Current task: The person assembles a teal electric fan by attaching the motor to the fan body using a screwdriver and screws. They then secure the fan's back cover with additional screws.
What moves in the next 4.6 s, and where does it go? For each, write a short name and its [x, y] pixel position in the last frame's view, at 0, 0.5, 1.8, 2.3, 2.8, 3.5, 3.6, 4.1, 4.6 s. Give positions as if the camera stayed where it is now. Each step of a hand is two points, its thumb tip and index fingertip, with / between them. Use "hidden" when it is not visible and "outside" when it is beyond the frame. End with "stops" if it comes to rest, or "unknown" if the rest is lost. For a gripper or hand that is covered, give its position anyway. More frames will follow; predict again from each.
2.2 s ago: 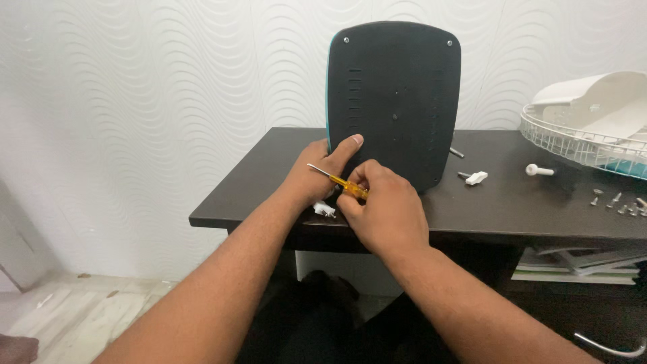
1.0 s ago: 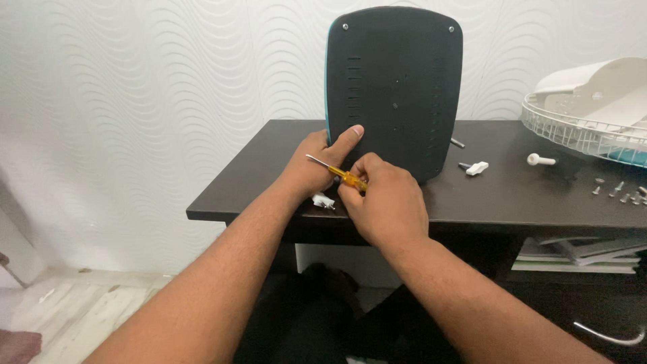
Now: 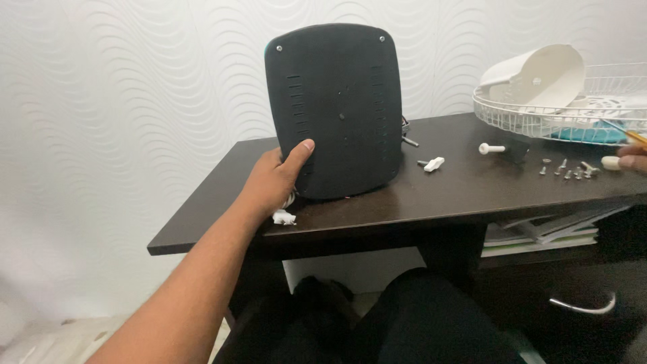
teal fan body with black base: [337, 111] [338, 107] [336, 126] stops
yellow-handled screwdriver: [545, 138] [633, 119] [290, 67] [290, 63] [286, 59] [287, 57] [291, 50] [297, 49] [295, 46]
small silver screw: [279, 48] [279, 48] [279, 48] [267, 67] [274, 65] [271, 67] [270, 68] [273, 68] [269, 66]
left hand: [309, 141]/[308, 162] [310, 139]/[295, 149] [307, 84]/[295, 47] [307, 85]/[298, 47] stops

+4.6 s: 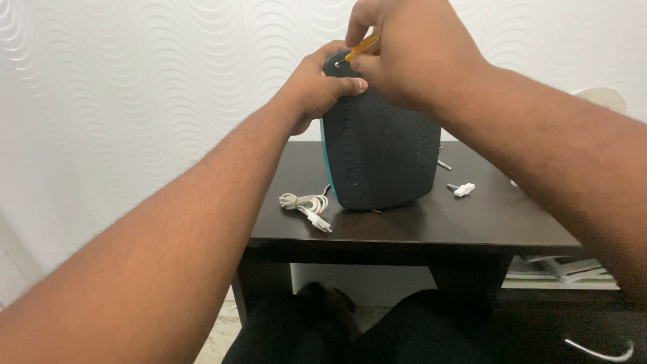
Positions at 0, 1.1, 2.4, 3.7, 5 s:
teal fan body with black base: [380, 131] [381, 131] [380, 115] [368, 116] [360, 131]
yellow-handled screwdriver: [362, 48] [372, 46] [446, 150] [424, 166] [392, 73]
small silver screw: [337, 65] [338, 63] hidden hidden [316, 67]
left hand: [363, 88]/[359, 50] [363, 86]/[361, 49] [335, 55]/[326, 49] [320, 55]/[305, 53] [343, 87]/[337, 60]
right hand: [355, 57]/[361, 33] [357, 51]/[372, 37] [400, 160]/[453, 131] [403, 175]/[430, 149] [394, 84]/[405, 72]

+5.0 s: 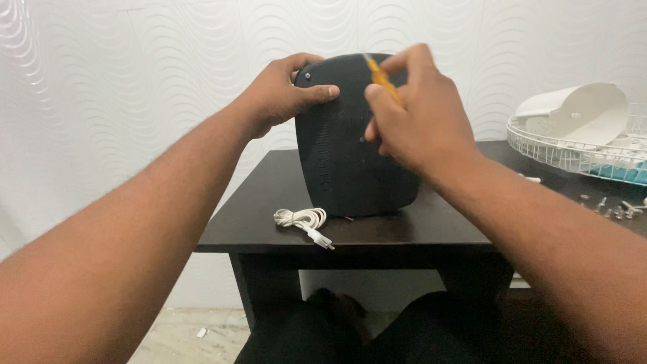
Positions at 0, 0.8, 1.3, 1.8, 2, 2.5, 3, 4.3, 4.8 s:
teal fan body with black base: [354, 136] [352, 150] [354, 149] [354, 148] [355, 146] [354, 145] [356, 145] [362, 129] [365, 128]
yellow-handled screwdriver: [380, 78] [332, 76] [331, 71] [329, 70] [311, 74] [323, 62] [319, 68] [465, 113] [432, 166]
left hand: [334, 94]/[328, 68] [339, 98]/[326, 70] [339, 100]/[325, 71] [340, 100]/[324, 72] [336, 102]/[322, 75] [342, 99]/[323, 69] [335, 98]/[322, 67] [325, 89]/[318, 54] [311, 69]/[319, 62]
right hand: [382, 89]/[393, 77] [323, 76]/[331, 68] [323, 74]/[331, 65] [316, 69]/[327, 61] [314, 55]/[336, 71] [315, 62]/[326, 58] [309, 67]/[314, 56] [418, 138]/[439, 117] [403, 163]/[421, 160]

